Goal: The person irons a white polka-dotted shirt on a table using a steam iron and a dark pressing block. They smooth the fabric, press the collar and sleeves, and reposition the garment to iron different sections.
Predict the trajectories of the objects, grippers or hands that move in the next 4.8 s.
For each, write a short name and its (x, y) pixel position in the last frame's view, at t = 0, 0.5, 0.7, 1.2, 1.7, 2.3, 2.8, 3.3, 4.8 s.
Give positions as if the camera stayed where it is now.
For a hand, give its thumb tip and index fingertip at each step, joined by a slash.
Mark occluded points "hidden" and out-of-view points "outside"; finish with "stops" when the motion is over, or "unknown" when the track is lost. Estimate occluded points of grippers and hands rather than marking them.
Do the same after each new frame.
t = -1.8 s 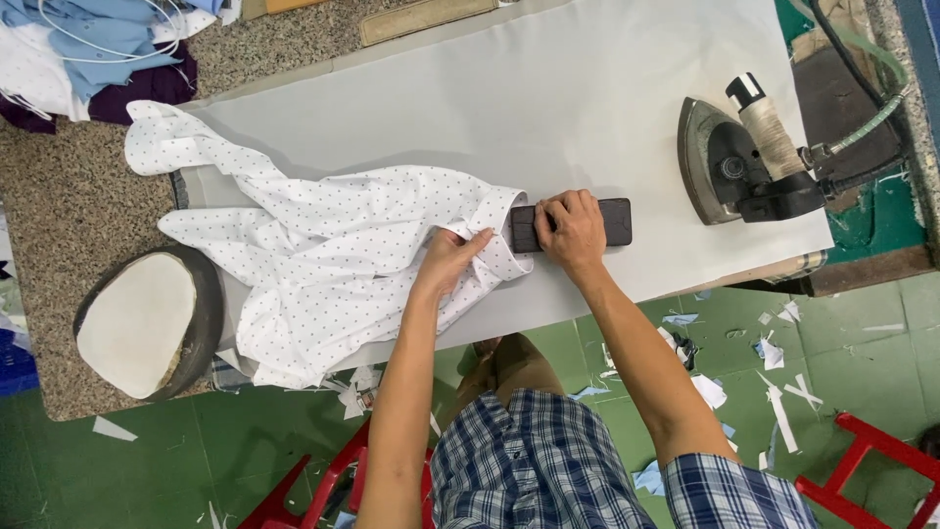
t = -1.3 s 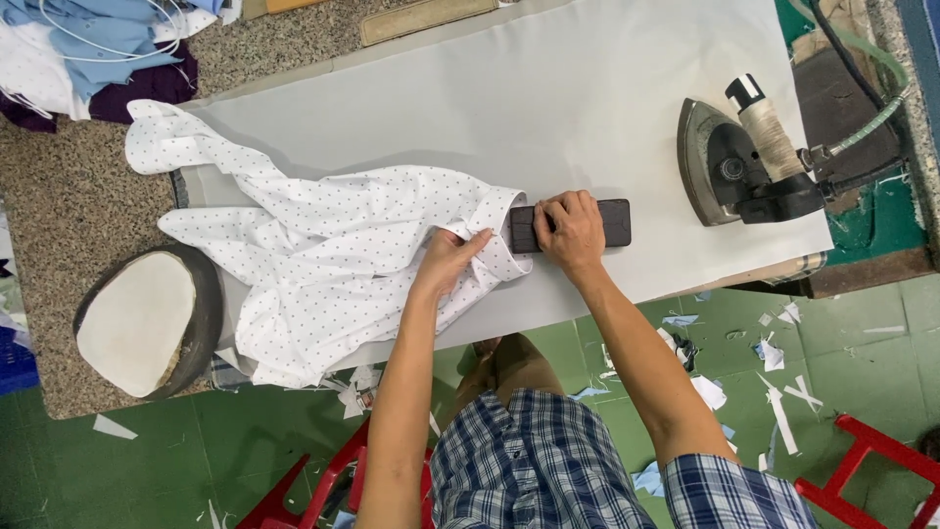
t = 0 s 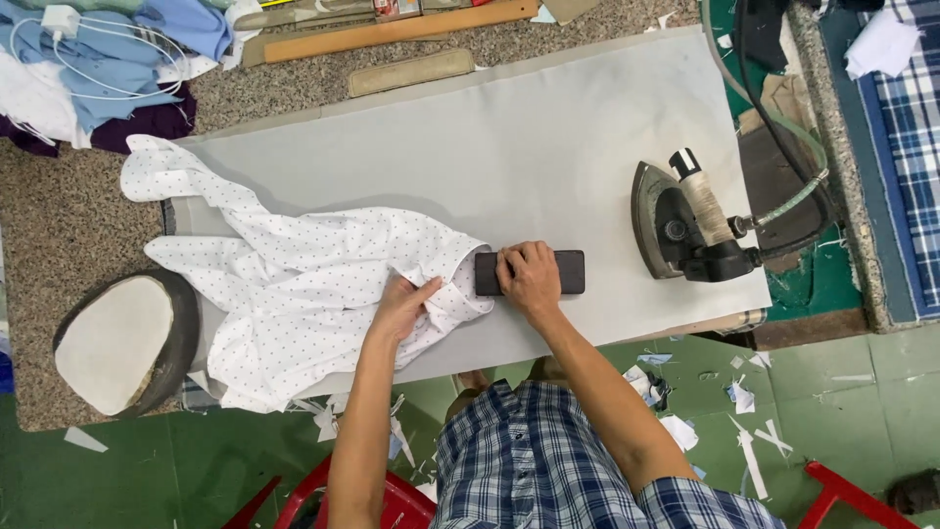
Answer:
white polka-dotted shirt: (323, 287) (327, 286) (324, 288) (296, 283) outside outside outside outside outside
dark rectangular pressing block: (529, 272) (529, 272) (559, 290) (547, 136) stops
left hand: (446, 272)/(443, 265) (452, 274)/(447, 264) (454, 276)/(450, 266) (314, 302)/(300, 308) outside outside outside outside outside
right hand: (502, 254)/(507, 257) (503, 253)/(505, 253) (539, 265)/(539, 265) (683, 223)/(704, 211) (456, 304)/(443, 287) outside outside outside outside

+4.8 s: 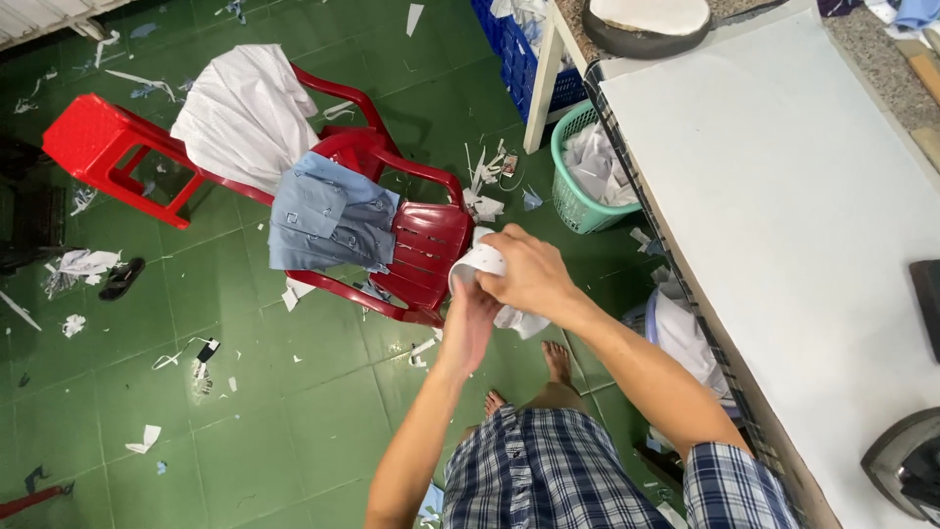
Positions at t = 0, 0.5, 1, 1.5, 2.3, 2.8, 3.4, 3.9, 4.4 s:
white polka-dotted shirt: (485, 272) (555, 184) (559, 83) (667, 103) (868, 89) (815, 128) (798, 134) (772, 136) (742, 142)
steam iron with wrapped handle: (911, 470) (911, 470) (911, 470) (911, 470) (911, 470) (911, 470) outside outside outside
left hand: (451, 273)/(499, 261) (477, 129)/(544, 108) outside outside outside (852, 29)/(838, 41) (764, 246)/(771, 235) (773, 182)/(764, 180) (811, 189)/(806, 185)
right hand: (479, 279)/(482, 244) (595, 263)/(613, 233) (639, 279)/(636, 282) (667, 377)/(702, 389) (863, 346)/(846, 343) (831, 344)/(829, 348) outside (840, 345)/(831, 365) (837, 356)/(817, 358)

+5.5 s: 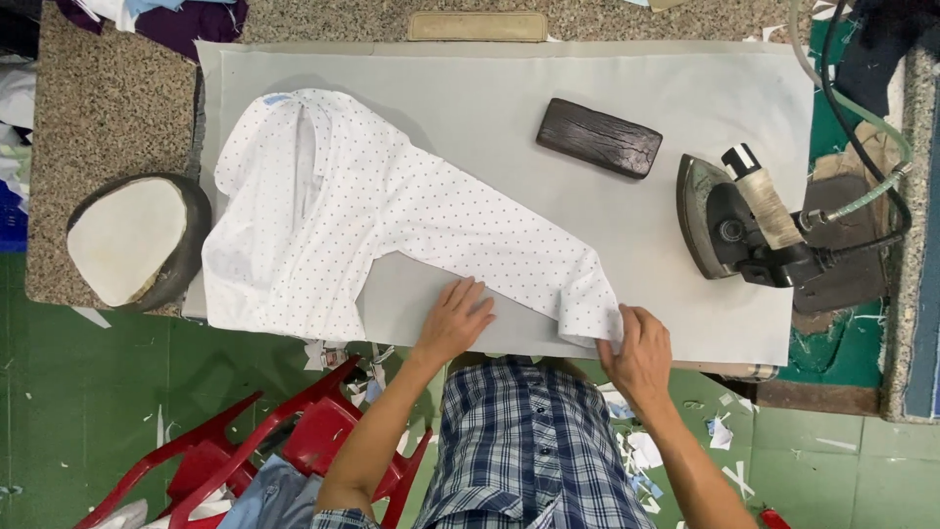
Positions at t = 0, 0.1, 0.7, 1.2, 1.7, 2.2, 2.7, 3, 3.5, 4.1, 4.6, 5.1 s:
dark rectangular pressing block: (598, 138) (598, 138) (598, 138) (598, 138) (598, 138) (603, 133) (460, 242) (433, 293) (424, 301) (429, 301) (519, 252) (471, 206)
steam iron with wrapped handle: (740, 223) (740, 223) (740, 223) (740, 223) (740, 223) (744, 221) (725, 213) (559, 221) (455, 240) (574, 217) (699, 205) (697, 204)
left hand: (494, 313)/(491, 300) (500, 318)/(499, 300) (511, 342)/(513, 315) (443, 215)/(429, 181) (494, 227)/(488, 185) (609, 160)/(624, 115) (488, 250)/(463, 226) (453, 299)/(427, 284) (444, 309)/(420, 297) (456, 306)/(431, 305) (532, 272)/(531, 241) (533, 251)/(527, 217)
right hand: (601, 333)/(622, 307) (617, 325)/(625, 304) (636, 355)/(643, 293) (506, 274)/(528, 250) (527, 268)/(539, 240) (734, 211)/(763, 192) (709, 203)/(728, 198) (544, 219)/(559, 186) (423, 234)/(444, 215) (540, 212)/(567, 203) (671, 180)/(695, 180) (670, 180)/(694, 176)

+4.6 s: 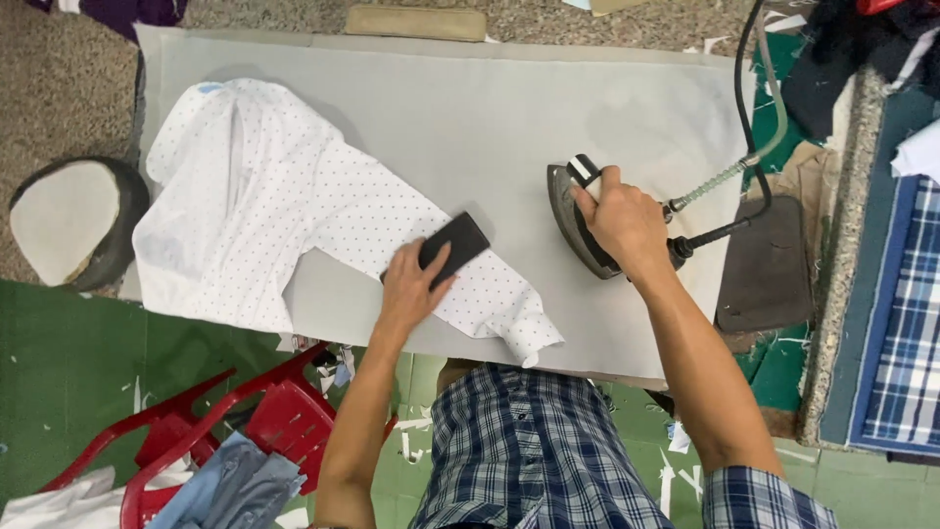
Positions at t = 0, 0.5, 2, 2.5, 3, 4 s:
dark rectangular pressing block: (438, 254) (392, 206) (327, 318) (328, 317) (386, 300) (432, 277)
steam iron with wrapped handle: (602, 220) (601, 219) (371, 258) (390, 249) (567, 211) (619, 229)
left hand: (453, 274)/(450, 244) (455, 254)/(449, 220) (348, 320)/(321, 314) (348, 318)/(322, 315) (406, 319)/(385, 293) (435, 302)/(453, 278)
right hand: (575, 194)/(605, 194) (574, 193)/(604, 190) (340, 257)/(363, 238) (360, 249)/(383, 227) (539, 196)/(567, 187) (580, 371)/(582, 371)

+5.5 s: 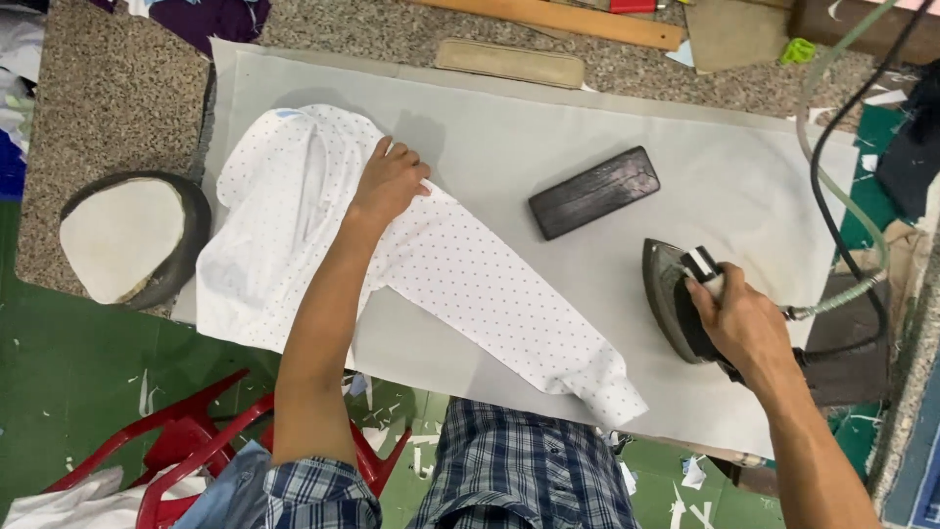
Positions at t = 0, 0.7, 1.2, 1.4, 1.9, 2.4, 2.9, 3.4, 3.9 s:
dark rectangular pressing block: (593, 193) (593, 193) (593, 193) (593, 193) (593, 193) (593, 193) (590, 191) (487, 343) (485, 340)
steam iron with wrapped handle: (707, 306) (562, 289) (635, 278) (683, 279) (703, 282) (703, 282) (703, 282) (700, 284) (689, 275)
left hand: (423, 188)/(417, 182) (432, 177)/(415, 182) (471, 259)/(466, 214) (485, 289)/(477, 244) (473, 243)/(486, 213) (469, 217)/(469, 177) (613, 211)/(619, 175) (504, 362)/(522, 334) (423, 244)/(426, 223)
right hand: (692, 288)/(721, 270) (539, 280)/(566, 255) (614, 273)/(635, 243) (662, 266)/(694, 238) (515, 332)/(534, 295) (532, 331)/(548, 292) (706, 341)/(746, 294) (686, 257)/(706, 239) (717, 298)/(718, 272)

